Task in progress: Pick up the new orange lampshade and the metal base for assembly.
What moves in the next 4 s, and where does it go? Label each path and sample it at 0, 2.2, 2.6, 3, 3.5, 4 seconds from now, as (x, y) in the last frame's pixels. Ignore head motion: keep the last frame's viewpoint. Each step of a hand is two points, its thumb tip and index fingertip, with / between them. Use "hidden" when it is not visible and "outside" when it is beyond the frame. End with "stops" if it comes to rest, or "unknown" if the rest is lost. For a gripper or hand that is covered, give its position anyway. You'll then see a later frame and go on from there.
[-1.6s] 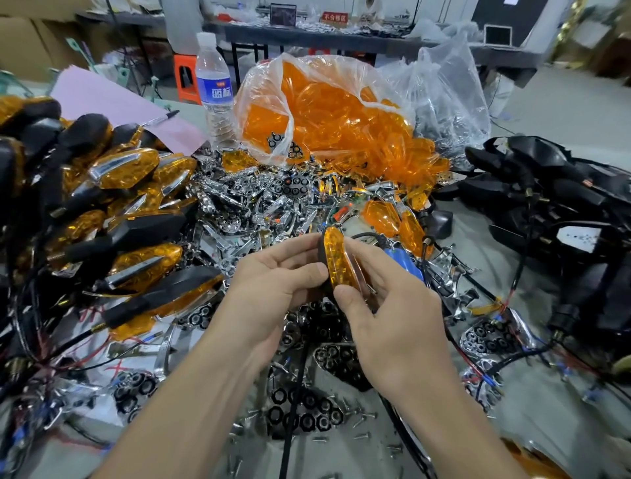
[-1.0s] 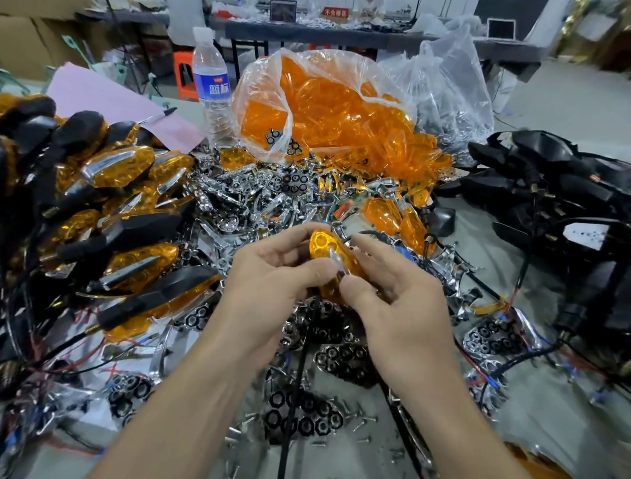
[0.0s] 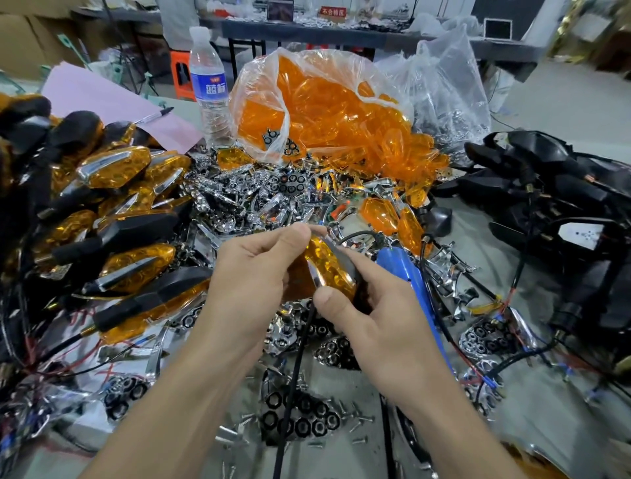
black turn signal with orange lens and cable: (330, 269) (350, 265) (364, 273) (356, 268) (360, 268) (358, 276)
left hand: (302, 224)/(327, 237) (314, 230)/(330, 235) (352, 265)/(351, 223) (340, 253)/(346, 215) (362, 323)/(366, 219) (361, 324)/(370, 231)
right hand: (314, 288)/(310, 255) (321, 294)/(340, 242) (329, 290)/(345, 280) (339, 282)/(330, 250) (359, 273)/(342, 245) (347, 280)/(333, 256)

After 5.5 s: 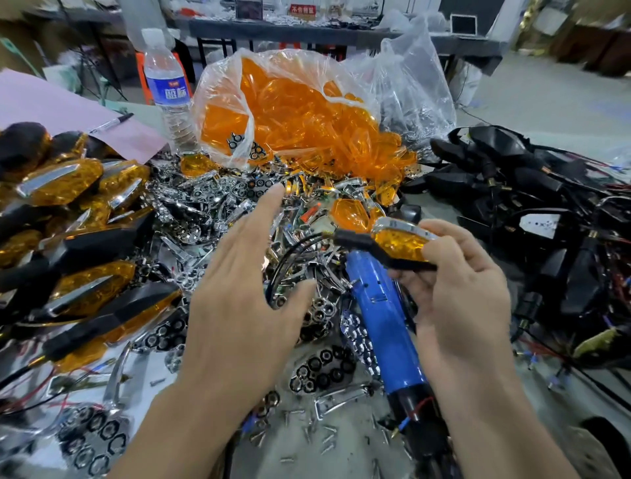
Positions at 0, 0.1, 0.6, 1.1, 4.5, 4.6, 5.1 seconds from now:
black turn signal with orange lens and cable: (399, 244) (402, 241) (326, 275) (318, 275) hidden hidden (314, 274)
left hand: (318, 280)/(280, 183) (322, 279)/(307, 222) (322, 281)/(315, 244) (319, 257)/(336, 254) unknown
right hand: (415, 250)/(412, 230) (413, 250)/(419, 229) (320, 313)/(350, 286) (298, 304)/(310, 237) unknown

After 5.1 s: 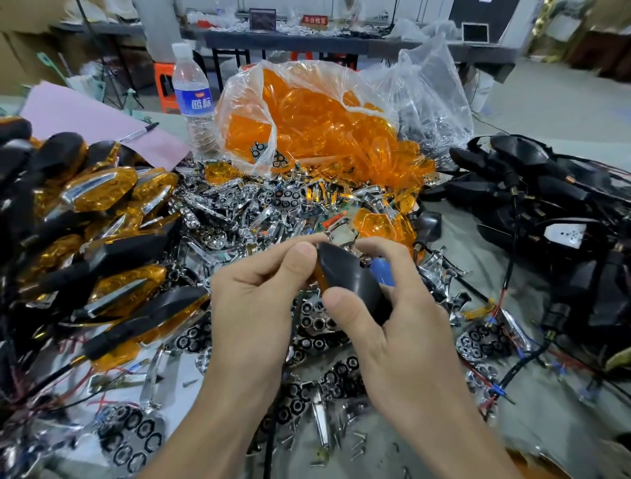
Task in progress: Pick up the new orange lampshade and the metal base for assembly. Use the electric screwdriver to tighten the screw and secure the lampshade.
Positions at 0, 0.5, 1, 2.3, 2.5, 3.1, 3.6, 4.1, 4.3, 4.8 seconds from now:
black turn signal with orange lens and cable: (349, 281) (313, 274) (213, 261) (263, 272) (270, 272) (298, 296) (306, 295) (308, 294) (309, 297) (299, 287)
blue electric screwdriver: (383, 272) (383, 272) (383, 272) (383, 272) (383, 272) (383, 272) (383, 272) (383, 272) (383, 272) (412, 340)
small silver screw: hidden hidden hidden hidden (318, 430) (316, 287) (317, 276) (316, 278) (318, 281) hidden
left hand: (309, 246)/(326, 234) (296, 239)/(318, 246) (223, 232)/(269, 235) (256, 244)/(281, 257) (261, 246)/(284, 256) (296, 253)/(320, 279) (298, 257)/(311, 285) (300, 260)/(299, 292) (305, 260)/(307, 290) (284, 252)/(318, 262)
right hand: (322, 293)/(339, 259) (307, 303)/(330, 251) (321, 352)/(346, 371) (328, 437)/(322, 439) (328, 413)/(320, 425) (331, 274)/(328, 274) (319, 279)/(317, 272) (322, 282)/(318, 276) (314, 288)/(329, 290) (378, 307)/(432, 315)

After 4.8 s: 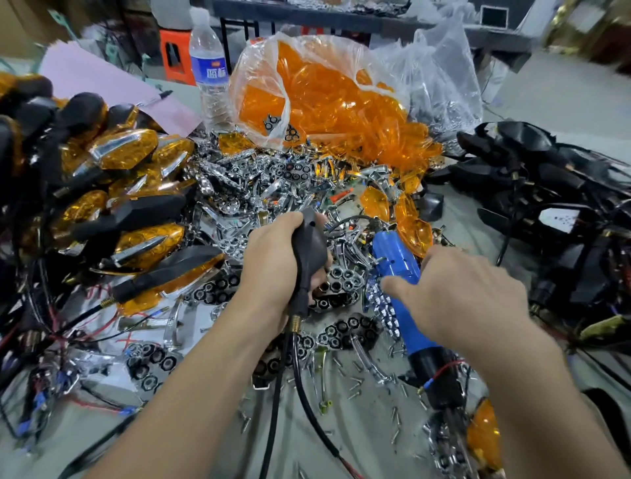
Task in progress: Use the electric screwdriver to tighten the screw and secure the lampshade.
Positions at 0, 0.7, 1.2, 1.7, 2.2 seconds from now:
black turn signal with orange lens and cable: (309, 249) (280, 235) (259, 232) (282, 242) (275, 244)
blue electric screwdriver: (408, 306) (406, 289) (466, 165) (463, 188) (432, 190)
left hand: (297, 216)/(328, 227) (265, 206)/(294, 213) (248, 203)/(277, 210) (268, 206)/(291, 223) (266, 206)/(285, 226)
right hand: (380, 271)/(429, 281) (383, 291)/(426, 273) (444, 177)/(457, 156) (418, 200)/(435, 171) (413, 180)/(423, 168)

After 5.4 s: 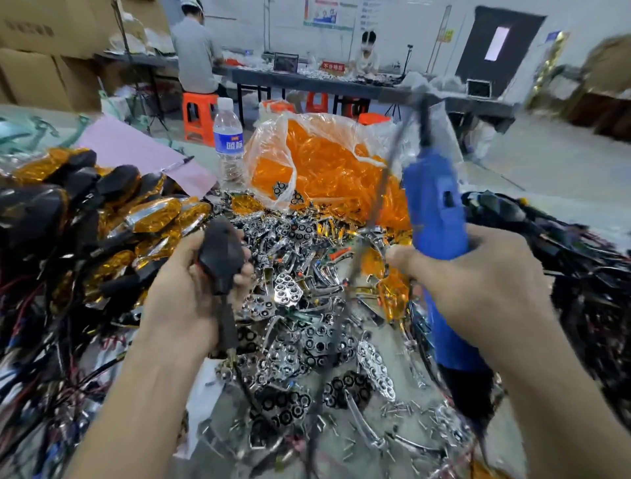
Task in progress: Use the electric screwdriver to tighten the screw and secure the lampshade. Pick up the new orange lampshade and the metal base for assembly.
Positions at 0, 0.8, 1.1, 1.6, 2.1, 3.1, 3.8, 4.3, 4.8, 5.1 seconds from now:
black turn signal with orange lens and cable: (221, 255) (269, 264) (274, 238) (146, 222) (167, 238) stops
blue electric screwdriver: (447, 272) (366, 368) stops
orange lampshade lens: (372, 262) (372, 262) (372, 262) (372, 262) (372, 262) (369, 257) (368, 247) (322, 263) (299, 261) (316, 281)
orange lampshade lens: hidden hidden hidden (387, 291) (387, 291) hidden hidden hidden (374, 287) (384, 312)
left hand: (207, 236)/(240, 240) (300, 282)/(286, 234) (265, 267)/(244, 211) (72, 238)/(92, 234) (199, 265)/(200, 237) (306, 281)/(307, 272) (306, 270)/(316, 268) (312, 253)/(325, 267) (295, 266)/(304, 265) (310, 292)/(327, 273)
right hand: (378, 244)/(406, 274) (282, 262)/(274, 276) (276, 230)/(266, 235) (196, 247)/(191, 232) (272, 300)/(269, 297) (381, 262)/(370, 257) (382, 228)/(367, 221) (322, 239)/(315, 232) (379, 266)/(372, 254) (391, 306)/(382, 292)

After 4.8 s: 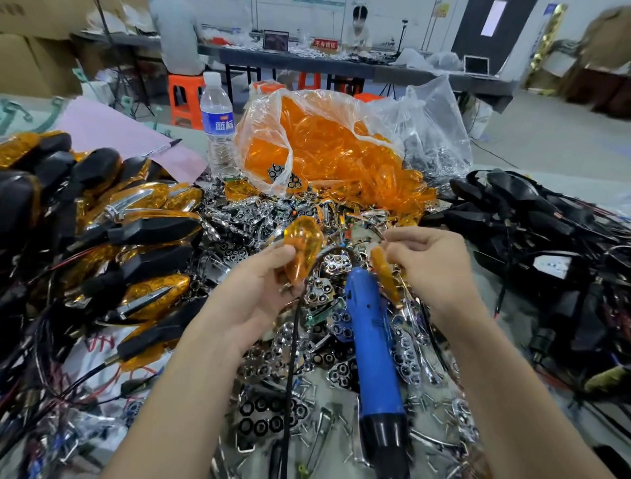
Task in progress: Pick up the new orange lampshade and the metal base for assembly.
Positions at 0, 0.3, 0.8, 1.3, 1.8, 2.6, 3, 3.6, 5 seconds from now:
orange lampshade lens: (302, 249) (323, 270) (327, 289) (356, 303) (343, 294) (335, 288) (336, 286) (322, 267) (413, 305)
orange lampshade lens: (385, 275) (394, 300) (402, 314) (402, 314) hidden hidden hidden hidden hidden
chrome metal trim strip: hidden hidden hidden (413, 247) (354, 259) (337, 275) (335, 281) (323, 266) (405, 316)
left hand: (298, 255)/(307, 252) (315, 282)/(332, 261) (322, 280)/(332, 274) (336, 297)/(343, 282) (327, 292)/(342, 261) (324, 291)/(336, 259) (334, 292)/(339, 257) (302, 261)/(303, 239) (377, 312)/(388, 277)
right hand: (387, 251)/(379, 239) (399, 293)/(389, 279) (379, 282)/(376, 279) (409, 250)/(414, 256) (347, 267)/(353, 253) (336, 278)/(332, 257) (339, 278)/(339, 285) (347, 276)/(345, 253) (415, 339)/(424, 325)

